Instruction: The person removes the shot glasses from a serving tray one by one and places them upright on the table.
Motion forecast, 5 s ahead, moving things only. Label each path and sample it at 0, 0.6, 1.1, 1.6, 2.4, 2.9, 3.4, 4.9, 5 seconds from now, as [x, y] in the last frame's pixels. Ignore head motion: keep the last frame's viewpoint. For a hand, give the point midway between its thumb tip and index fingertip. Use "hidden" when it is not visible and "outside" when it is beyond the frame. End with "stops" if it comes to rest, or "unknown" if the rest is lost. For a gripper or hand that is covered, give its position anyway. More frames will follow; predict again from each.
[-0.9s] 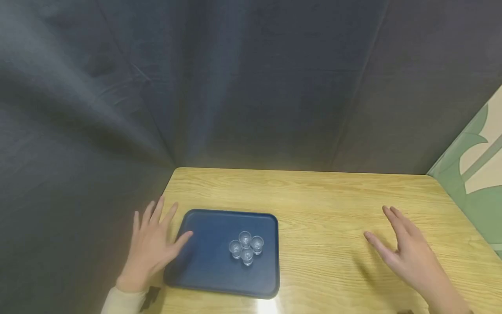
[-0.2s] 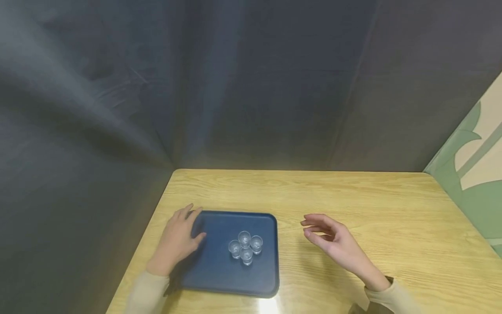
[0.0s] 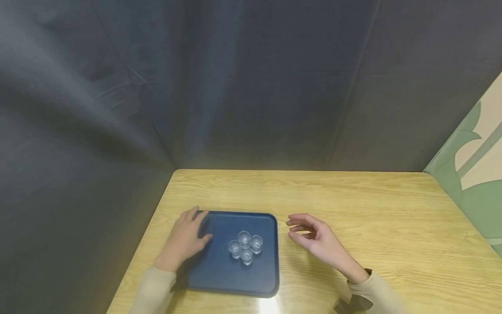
clear shot glass: [256, 244] [256, 244] [256, 244] [256, 243] [256, 243] [259, 242] [266, 234] [306, 223] [310, 222]
right hand: [294, 227] [268, 232] [262, 239] [259, 244] [259, 244] [262, 242] [268, 231] [311, 218] [315, 217]

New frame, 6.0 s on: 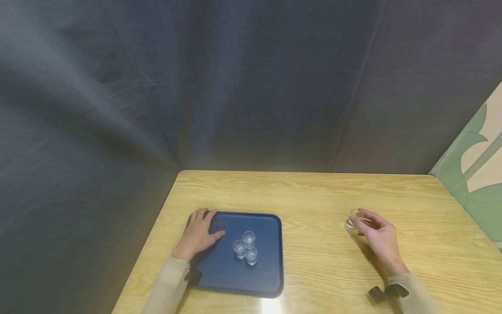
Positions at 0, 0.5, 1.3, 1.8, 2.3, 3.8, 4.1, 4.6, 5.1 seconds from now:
clear shot glass: [354, 220] [374, 215] [394, 215] stops
right hand: [361, 214] [380, 209] [400, 208] [400, 209] [403, 206] [329, 215] [314, 219] [292, 225] [275, 233]

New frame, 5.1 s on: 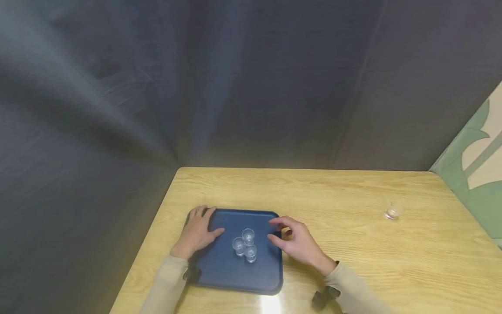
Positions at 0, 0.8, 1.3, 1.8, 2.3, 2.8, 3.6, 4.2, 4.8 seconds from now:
clear shot glass: [250, 253] [250, 253] [250, 253] [250, 251] [251, 251] [251, 250] [261, 244] [271, 234] [293, 229]
right hand: [275, 231] [258, 242] [258, 249] [254, 256] [254, 255] [255, 253] [264, 242] [276, 234] [299, 226]

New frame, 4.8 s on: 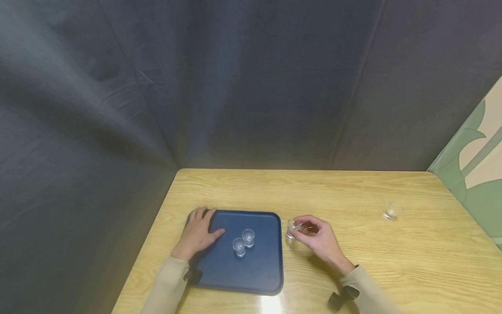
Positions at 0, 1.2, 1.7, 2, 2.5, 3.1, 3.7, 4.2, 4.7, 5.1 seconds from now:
clear shot glass: [293, 229] [345, 206] [363, 205] [373, 205] stops
right hand: [298, 227] [354, 202] [373, 201] [383, 201] [385, 202] [384, 202] [355, 201] [316, 209] [289, 224] [272, 234]

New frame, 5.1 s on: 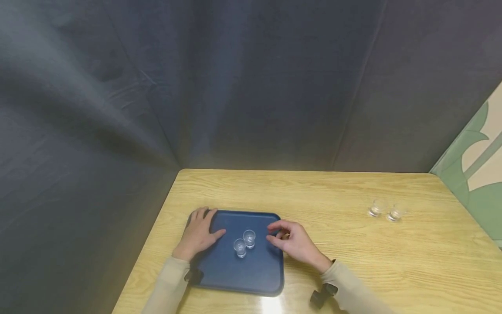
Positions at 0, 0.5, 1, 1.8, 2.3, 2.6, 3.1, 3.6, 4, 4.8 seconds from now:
clear shot glass: [249, 238] [249, 238] [248, 238] [251, 236] [253, 234] [258, 229] [267, 227] [275, 225] [280, 224] [296, 222]
right hand: [273, 235] [262, 237] [254, 239] [256, 238] [258, 235] [263, 230] [271, 226] [279, 224] [284, 222] [301, 218]

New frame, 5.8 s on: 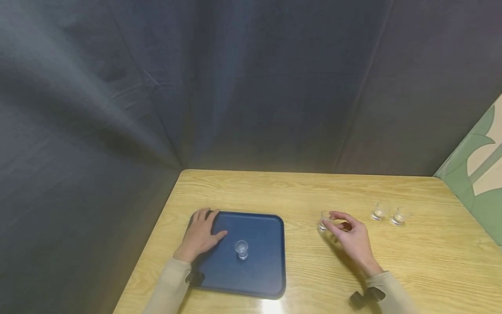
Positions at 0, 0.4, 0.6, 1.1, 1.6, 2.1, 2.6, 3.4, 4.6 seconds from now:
clear shot glass: [325, 222] [339, 220] [349, 220] [369, 219] [383, 221] stops
right hand: [333, 218] [347, 217] [358, 217] [377, 216] [392, 216] [395, 217] [396, 218] [374, 214] [299, 230]

